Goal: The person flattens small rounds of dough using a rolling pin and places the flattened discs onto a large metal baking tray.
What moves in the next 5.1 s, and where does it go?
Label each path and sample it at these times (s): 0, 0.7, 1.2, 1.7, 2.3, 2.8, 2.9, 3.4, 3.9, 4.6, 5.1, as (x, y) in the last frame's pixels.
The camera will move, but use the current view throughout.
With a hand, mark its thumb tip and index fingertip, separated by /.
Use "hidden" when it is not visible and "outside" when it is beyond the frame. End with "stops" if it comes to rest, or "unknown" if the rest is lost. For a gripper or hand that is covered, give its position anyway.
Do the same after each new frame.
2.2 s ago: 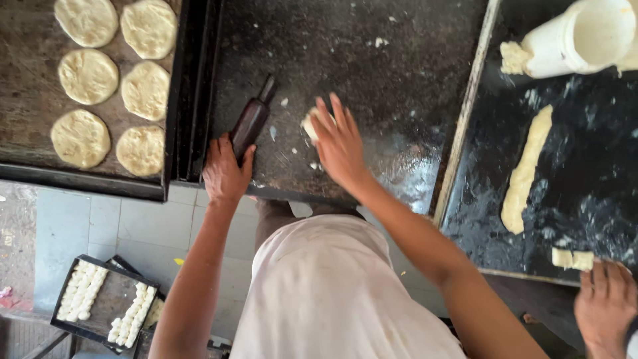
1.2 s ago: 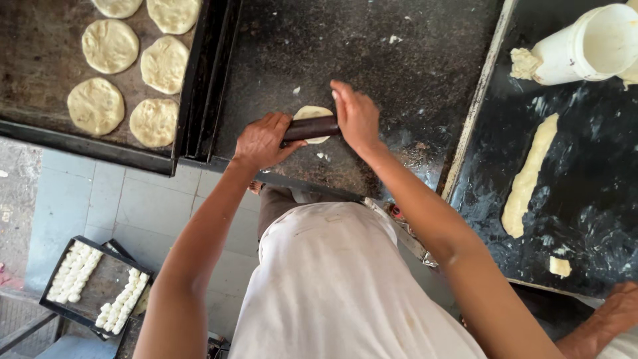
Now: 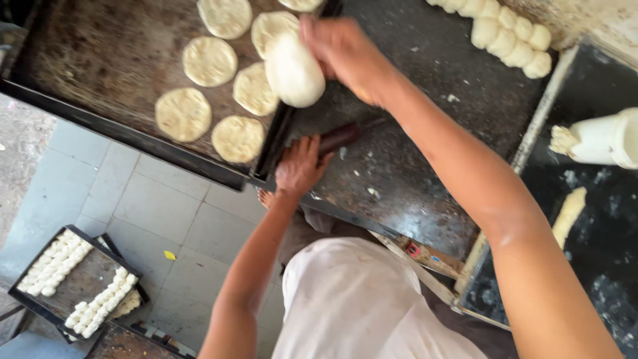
dark wooden rolling pin: (336, 139) (341, 147) (347, 137) (342, 135) (340, 142) (376, 143) (381, 163) (368, 186) (335, 140) (344, 142) (351, 143)
round of pale dough: (295, 71) outside stops
round of pale dough: hidden hidden (416, 142) (380, 157) (380, 160) (378, 162) (382, 163) (377, 166) (369, 165) (148, 87) (148, 87)
left hand: (329, 157)/(314, 135) (328, 163)/(321, 137) (336, 155)/(322, 134) (330, 157)/(319, 135) (329, 163)/(318, 140) (366, 159)/(350, 138) (370, 173)/(357, 149) (363, 191)/(359, 165) (334, 158)/(317, 144) (327, 167)/(326, 159) (339, 167)/(326, 145)
right hand: (316, 44)/(308, 45) outside (418, 146)/(410, 124) (395, 168)/(393, 154) (382, 179)/(394, 143) (412, 141)/(408, 133) (416, 144)/(414, 136) (410, 169)/(414, 156) (349, 154)/(348, 153) (129, 86)/(135, 85) (422, 64)/(426, 57)

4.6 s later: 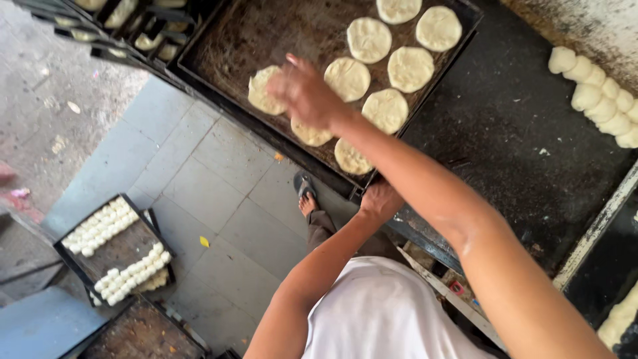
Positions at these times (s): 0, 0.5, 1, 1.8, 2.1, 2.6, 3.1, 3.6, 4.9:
dark wooden rolling pin: (428, 172) (434, 175) (427, 173) (434, 169) (439, 175) (461, 188) (430, 175) (434, 173) (446, 178)
round of pale dough: hidden (603, 54) (549, 116) (479, 198) (486, 208) (464, 205) (460, 200) (401, 130) (313, 55)
left hand: (401, 193)/(399, 185) (419, 195)/(411, 172) (421, 190)/(410, 170) (423, 191)/(414, 171) (438, 186)/(423, 166) (464, 190)/(447, 165) (427, 191)/(413, 173) (423, 191)/(413, 171) (437, 193)/(427, 172)
right hand: (281, 91)/(278, 91) (523, 117)/(527, 111) (549, 88)/(551, 83) (465, 206)/(476, 180) (446, 227)/(471, 198) (498, 167)/(496, 165) (468, 196)/(482, 184) (419, 107)/(411, 116) (581, 103)/(596, 87)

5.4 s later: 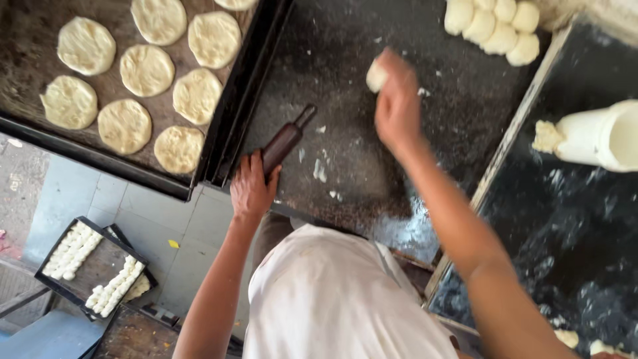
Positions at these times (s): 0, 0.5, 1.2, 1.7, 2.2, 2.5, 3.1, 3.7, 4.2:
dark wooden rolling pin: (279, 147) (283, 155) (312, 165) (310, 186) (277, 152) (266, 163) (273, 168) (283, 158) (275, 159)
round of pale dough: (377, 76) (349, 112) (331, 169) (326, 162) (330, 174) (284, 153) outside stops
left hand: (278, 171)/(258, 153) (280, 178)/(260, 161) (305, 178)/(293, 154) (305, 201)/(295, 173) (278, 173)/(256, 164) (275, 174)/(257, 161) (275, 182)/(264, 159) (276, 179)/(262, 161) (273, 179)/(253, 163)
right hand: (388, 91)/(383, 70) (344, 139)/(337, 124) (340, 157)/(344, 143) (344, 172)/(343, 164) (315, 184)/(317, 178) (232, 157)/(233, 152) outside (406, 77)/(415, 71) (426, 68)/(423, 54)

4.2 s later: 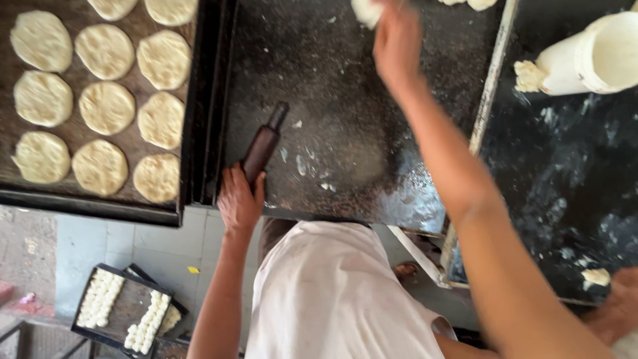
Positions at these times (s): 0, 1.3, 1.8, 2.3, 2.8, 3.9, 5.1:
dark wooden rolling pin: (259, 153) (298, 148) (308, 174) (254, 144) hidden (273, 140) (270, 139)
round of pale dough: (367, 10) (313, 146) (311, 149) (309, 159) outside (5, 135) (5, 135)
round of pale dough: hidden hidden hidden outside outside outside (320, 139)
left hand: (262, 173)/(238, 162) (296, 166)/(274, 146) (309, 190)/(293, 160) (257, 165)/(235, 157) (263, 170)/(245, 157) (276, 158)/(252, 146) (274, 161)/(249, 150)
right hand: (388, 21)/(382, 6) (319, 120)/(319, 110) (332, 138)/(329, 130) (281, 164)/(283, 160) outside outside (311, 172)/(321, 118)

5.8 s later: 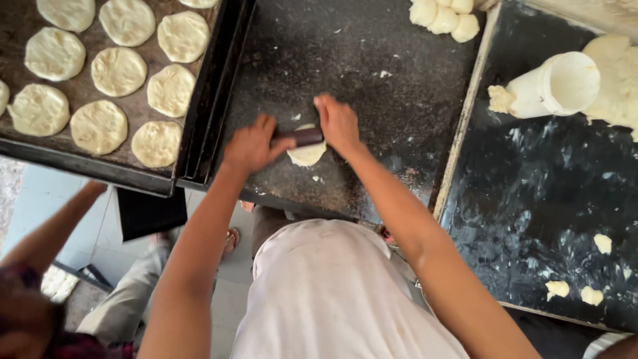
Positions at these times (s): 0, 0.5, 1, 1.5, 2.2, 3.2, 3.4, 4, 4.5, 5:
dark wooden rolling pin: (298, 138) (271, 145) (275, 130) (270, 141) (279, 134) (274, 124) (273, 119) (299, 144) (297, 172) (250, 152)
round of pale dough: (306, 146) (305, 151) (233, 101) outside stops
round of pale dough: hidden hidden outside outside outside (315, 106) (308, 137) (310, 138) (307, 144) (286, 145)
left hand: (293, 138)/(271, 121) (271, 161)/(253, 144) (265, 151)/(250, 130) (269, 158)/(257, 133) (267, 156)/(255, 133) (269, 149)/(251, 128) (268, 145)/(250, 124) (296, 158)/(282, 135) (288, 183)/(284, 153) (258, 164)/(238, 155)
right hand: (317, 100)/(318, 99) (313, 136)/(320, 118) (202, 78)/(200, 79) outside (376, 28)/(382, 17) (324, 115)/(314, 108) (306, 158)/(312, 117) (325, 120)/(323, 112) (329, 144)/(329, 133) (258, 146)/(257, 142)

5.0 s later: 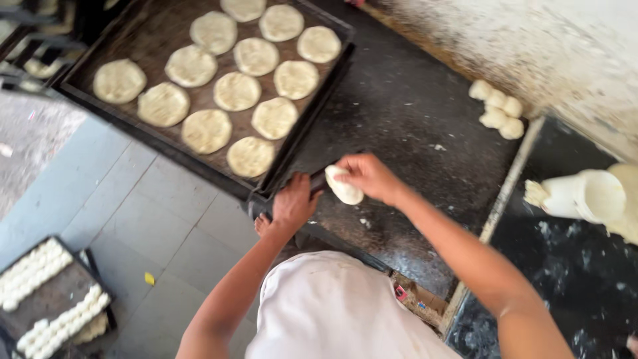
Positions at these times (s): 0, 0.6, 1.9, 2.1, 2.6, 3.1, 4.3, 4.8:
dark wooden rolling pin: (317, 182) hidden (350, 184) (346, 180) (349, 182) (361, 173) (346, 178) (343, 188)
round of pale dough: (344, 185) (166, 55) stops
round of pale dough: (480, 90) (480, 90) (475, 96) (398, 190) (382, 181) (389, 190) (373, 198) hidden
left hand: (320, 193)/(306, 181) (326, 199)/(316, 178) (344, 202)/(332, 179) (343, 198)/(331, 176) (342, 199)/(332, 177) (356, 191)/(341, 174) (338, 193)/(326, 177) (338, 199)/(338, 178)
right hand: (335, 178)/(333, 175) (130, 13)/(134, 25) (486, 103)/(480, 107) (405, 200)/(401, 181) (391, 196)/(384, 182) (363, 209)/(378, 196) (366, 189)/(364, 184) (203, 26)/(212, 33)

